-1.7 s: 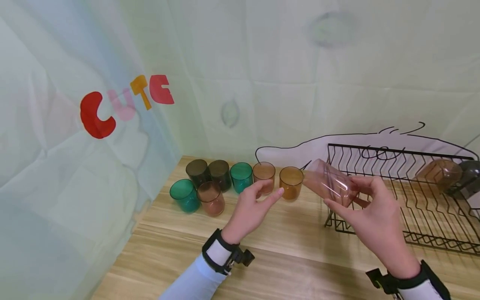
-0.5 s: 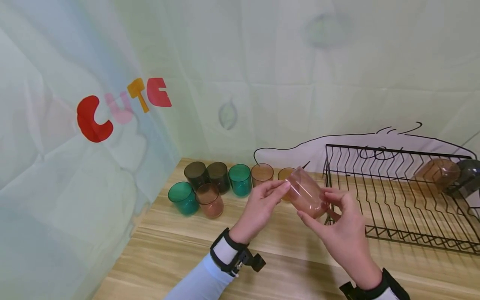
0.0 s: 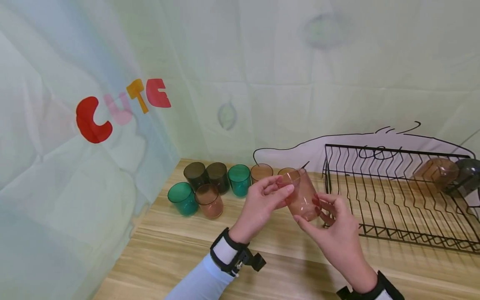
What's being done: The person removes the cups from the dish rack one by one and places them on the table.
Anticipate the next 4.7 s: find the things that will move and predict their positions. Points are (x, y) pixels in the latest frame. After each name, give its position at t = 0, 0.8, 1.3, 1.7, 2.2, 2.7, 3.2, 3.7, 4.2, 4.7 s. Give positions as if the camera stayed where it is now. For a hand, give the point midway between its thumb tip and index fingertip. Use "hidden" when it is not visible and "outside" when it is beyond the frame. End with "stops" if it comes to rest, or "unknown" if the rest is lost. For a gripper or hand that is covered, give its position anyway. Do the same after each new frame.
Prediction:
pink translucent cup: (301, 195) (298, 198) (289, 201) (261, 203) (240, 203) (238, 202) stops
left hand: (279, 182) (284, 187) (276, 191) (250, 195) (230, 196) (227, 194) (227, 196) (228, 188) (256, 178) (279, 195)
right hand: (297, 207) (293, 212) (292, 212) (298, 211) (298, 210) (298, 212) (298, 212) (313, 200) (354, 171) (396, 162)

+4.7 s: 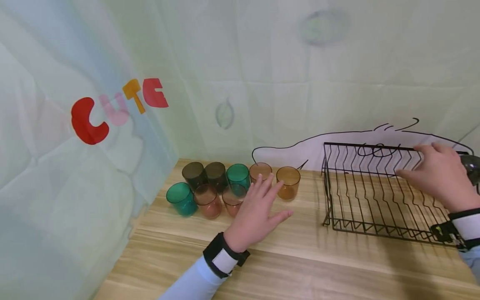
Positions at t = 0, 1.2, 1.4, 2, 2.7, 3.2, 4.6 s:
amber translucent cup: hidden (429, 170) (429, 172) (415, 166) (363, 163) (328, 173) (300, 190)
left hand: (278, 194) (280, 202) (280, 202) (277, 198) (268, 185) (268, 183) (276, 178)
right hand: (395, 159) (420, 169) (420, 172) (408, 160) (355, 162) (327, 177) (294, 201)

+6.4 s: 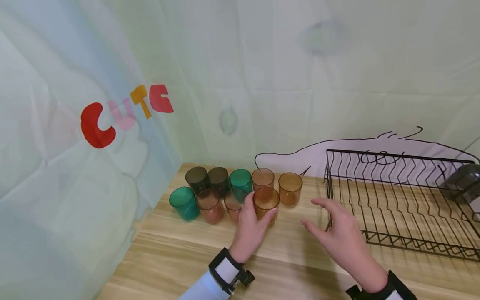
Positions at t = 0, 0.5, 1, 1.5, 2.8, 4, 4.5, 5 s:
left hand: (257, 198) (256, 199) (255, 198) (253, 189) (287, 194) (291, 202) (290, 204) (283, 202)
right hand: (298, 210) (298, 210) (299, 210) (310, 201) (436, 163) unknown

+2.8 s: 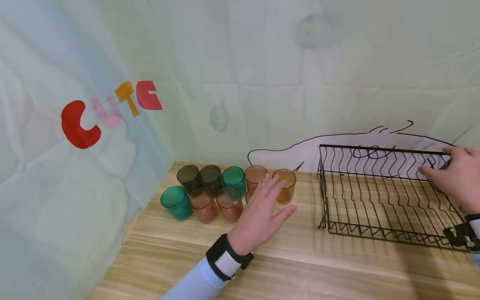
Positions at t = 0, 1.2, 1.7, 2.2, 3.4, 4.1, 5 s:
dark gray translucent cup: hidden hidden hidden (447, 181) (347, 170) (317, 179) (301, 192)
left hand: (280, 192) (285, 200) (284, 202) (277, 200) (267, 189) (268, 187) (271, 187)

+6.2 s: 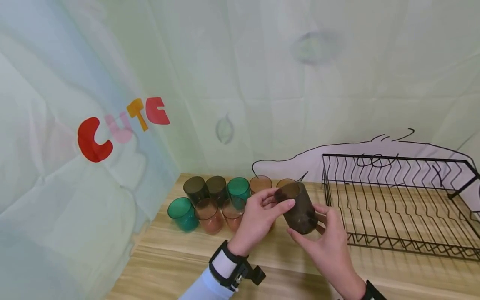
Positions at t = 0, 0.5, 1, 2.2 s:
left hand: (279, 195) (279, 196) (284, 205) unknown
right hand: (292, 217) (299, 214) (304, 212) unknown

